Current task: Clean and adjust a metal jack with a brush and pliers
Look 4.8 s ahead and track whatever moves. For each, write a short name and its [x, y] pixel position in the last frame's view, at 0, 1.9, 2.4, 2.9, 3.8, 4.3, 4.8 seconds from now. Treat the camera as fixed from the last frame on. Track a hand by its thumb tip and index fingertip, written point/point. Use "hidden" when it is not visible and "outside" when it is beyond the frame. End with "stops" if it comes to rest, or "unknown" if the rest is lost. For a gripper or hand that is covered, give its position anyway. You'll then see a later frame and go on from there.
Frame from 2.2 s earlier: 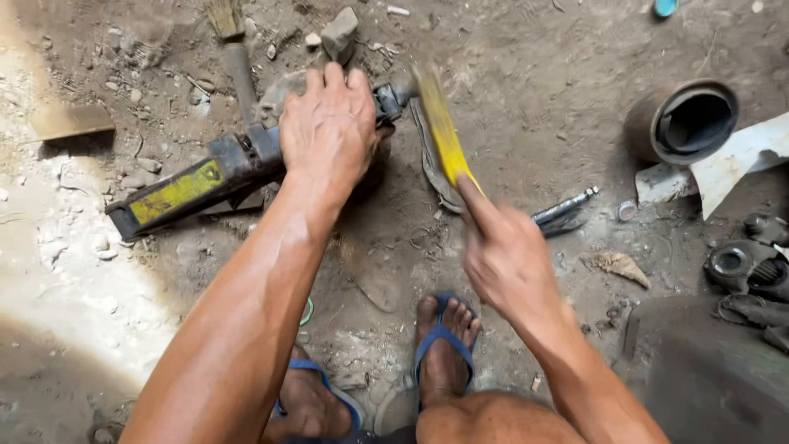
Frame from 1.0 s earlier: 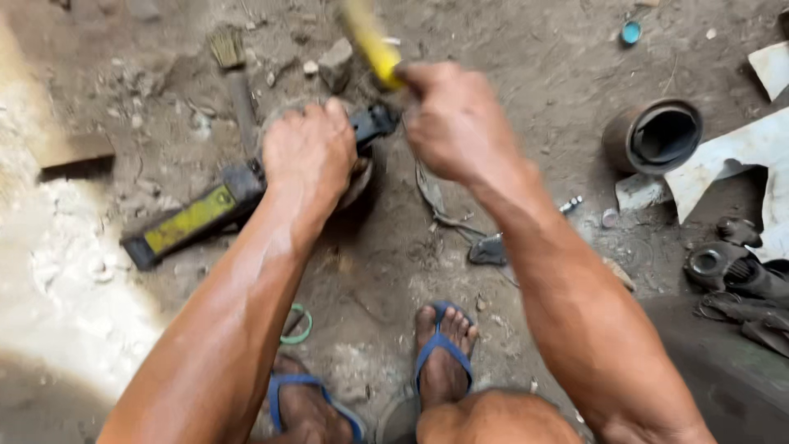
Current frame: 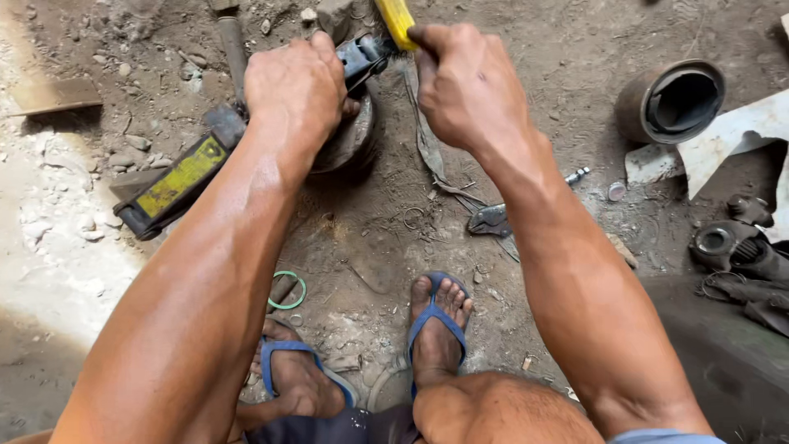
metal scissor jack with yellow label: [240, 133] outside stops
yellow wire brush: [397, 22] hidden hidden [556, 249] stops
left hand: [351, 100]/[319, 67] outside outside [216, 423]/[225, 429] unknown

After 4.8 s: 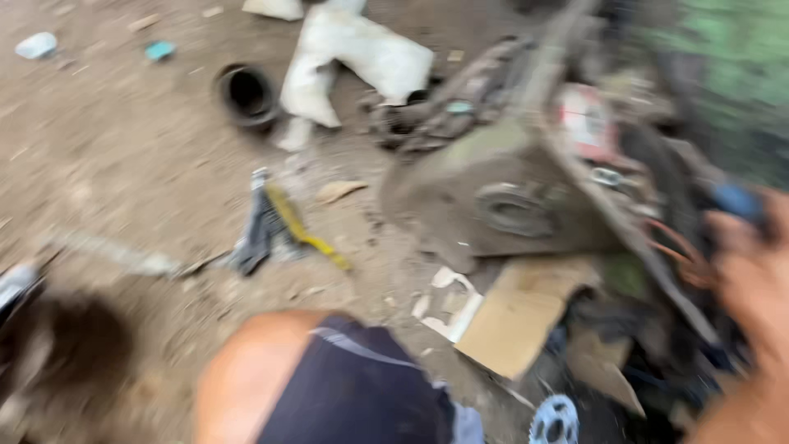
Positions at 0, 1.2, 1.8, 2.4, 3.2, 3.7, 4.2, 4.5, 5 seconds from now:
metal scissor jack with yellow label: [15, 294] outside outside outside outside outside stops
blue-handled screwdriver: [730, 197] [46, 285] [35, 306] [53, 298] outside [45, 300] [41, 306] [42, 307] [36, 286]
left hand: [111, 267]/[61, 294] outside [2, 359]/outside outside outside outside outside outside outside
right hand: [721, 224]/[737, 206] [104, 306]/[99, 264] [79, 325]/[93, 303] [100, 315]/[103, 291] [60, 283]/[75, 265] [86, 317]/[107, 301] [101, 320]/[100, 296] [82, 335]/[85, 290] [86, 288]/[82, 280]

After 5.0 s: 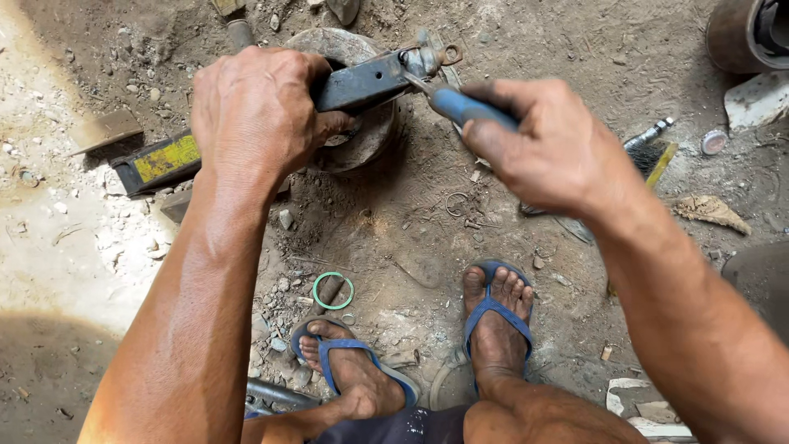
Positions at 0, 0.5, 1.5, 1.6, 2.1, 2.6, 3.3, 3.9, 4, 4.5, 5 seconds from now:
blue-handled screwdriver: [459, 107] [433, 111] [439, 127] [437, 126] [408, 94] [454, 79] [488, 138] [495, 133] [495, 132] [491, 148] [497, 167]
left hand: [353, 127]/[323, 95] [354, 126]/[328, 86] [360, 129]/[330, 92] [359, 128]/[328, 91] [348, 120]/[324, 90] [345, 117]/[318, 90] [400, 39]/[389, 65] [408, 29]/[400, 42] [406, 34]/[397, 48] [396, 1]/[375, 29] [285, 14]/outside
right hand: [478, 140]/[462, 114] [430, 154]/[424, 121] [450, 175]/[448, 129] [445, 171]/[442, 125] [416, 153]/[426, 102] [447, 130]/[466, 95] [484, 169]/[490, 149] [497, 162]/[503, 147] [496, 160]/[501, 144] [490, 172]/[494, 158] [499, 198]/[499, 172]

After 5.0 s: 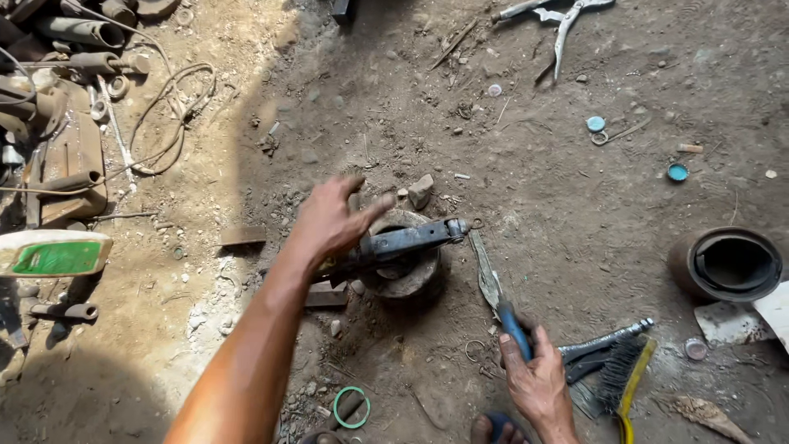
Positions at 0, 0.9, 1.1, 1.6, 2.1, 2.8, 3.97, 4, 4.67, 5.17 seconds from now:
metal scissor jack with yellow label: [370, 253] [381, 251] [374, 251] [371, 253] [367, 253] [370, 255] [380, 350] [378, 348] [396, 254] [390, 268]
yellow wire brush: [629, 385] [629, 385] [629, 385] [629, 385] [629, 385] [629, 385] hidden hidden [643, 387] [647, 372]
blue-handled screwdriver: [509, 321] [496, 342] [458, 337] [395, 286] [391, 286] [360, 259] hidden hidden [483, 378] [483, 378]
left hand: [393, 205]/[366, 187] [377, 288]/[352, 267] [383, 289]/[353, 257] [374, 292]/[353, 263] [377, 286]/[350, 262] [387, 280]/[359, 257] [367, 425]/[349, 375] [364, 424]/[346, 377] [377, 317]/[343, 273] [377, 312]/[373, 339]
right hand: [508, 344]/[511, 326] [493, 363]/[497, 340] [453, 366]/[462, 327] [398, 314]/[398, 287] [395, 318]/[390, 299] [362, 293]/[359, 256] [446, 391]/[447, 383] [446, 391]/[447, 383] [613, 415]/[644, 434] [608, 410]/[615, 416]

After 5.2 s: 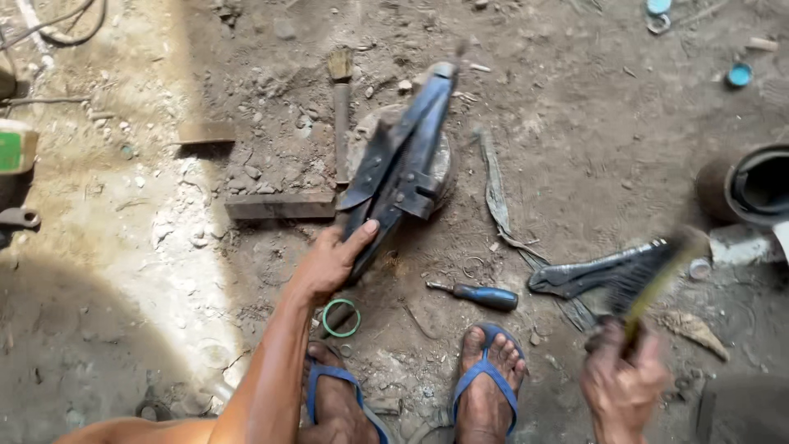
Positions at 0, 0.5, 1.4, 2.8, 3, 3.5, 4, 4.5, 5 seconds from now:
metal scissor jack with yellow label: [392, 179] [390, 185] [384, 172] [377, 164] [367, 166] [372, 175] [390, 183] [399, 183] [406, 190]
yellow wire brush: [647, 294] [437, 202] [477, 151] [472, 189] [429, 203] [441, 215] [485, 197] [503, 196] [457, 210]
left hand: [376, 231]/[369, 259] [380, 238]/[371, 265] [355, 211]/[341, 229] [336, 194]/[322, 234] [326, 197]/[322, 225] [334, 199]/[325, 234] [361, 215]/[384, 253] [377, 220]/[419, 251] [378, 225]/[413, 262]
right hand: [609, 330]/[612, 335] [451, 220]/[471, 238] [501, 178]/[508, 214] [493, 215]/[508, 249] [464, 219]/[479, 248] [469, 229]/[477, 256] [503, 231]/[486, 241] [522, 225]/[537, 244] [482, 220]/[509, 237]

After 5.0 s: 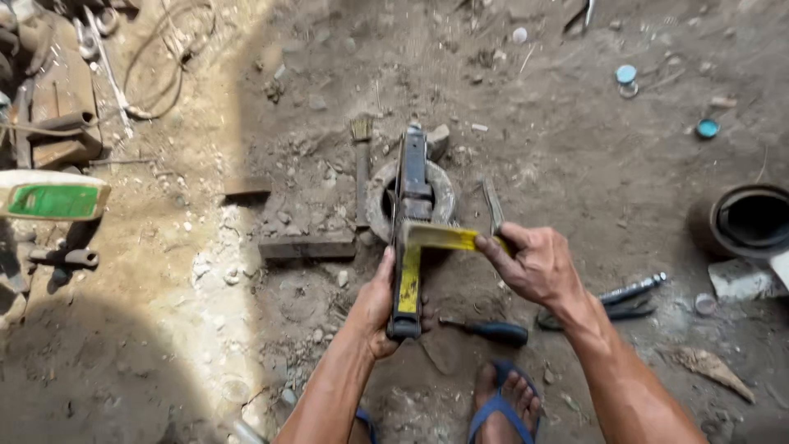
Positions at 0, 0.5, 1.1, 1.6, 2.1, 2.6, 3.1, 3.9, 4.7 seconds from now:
metal scissor jack with yellow label: [411, 222] [414, 231] [409, 223] [400, 222] stops
yellow wire brush: [456, 239] [492, 249] [427, 286] [410, 312] [435, 247] [436, 239] [392, 351] [392, 308] [391, 292]
left hand: [386, 252]/[418, 287] [390, 263]/[416, 280] [378, 262]/[397, 276] [379, 268]/[395, 273] [373, 262]/[395, 282] [368, 264]/[401, 283] [370, 269]/[395, 285] [375, 266]/[406, 277] [376, 268]/[401, 272]
right hand: [477, 245]/[502, 262] [509, 249]/[546, 262] [451, 281]/[495, 284] [443, 296]/[492, 301] [455, 264]/[505, 287] [456, 265]/[495, 287] [424, 308]/[374, 278] [435, 310]/[395, 266] [439, 291]/[391, 253]

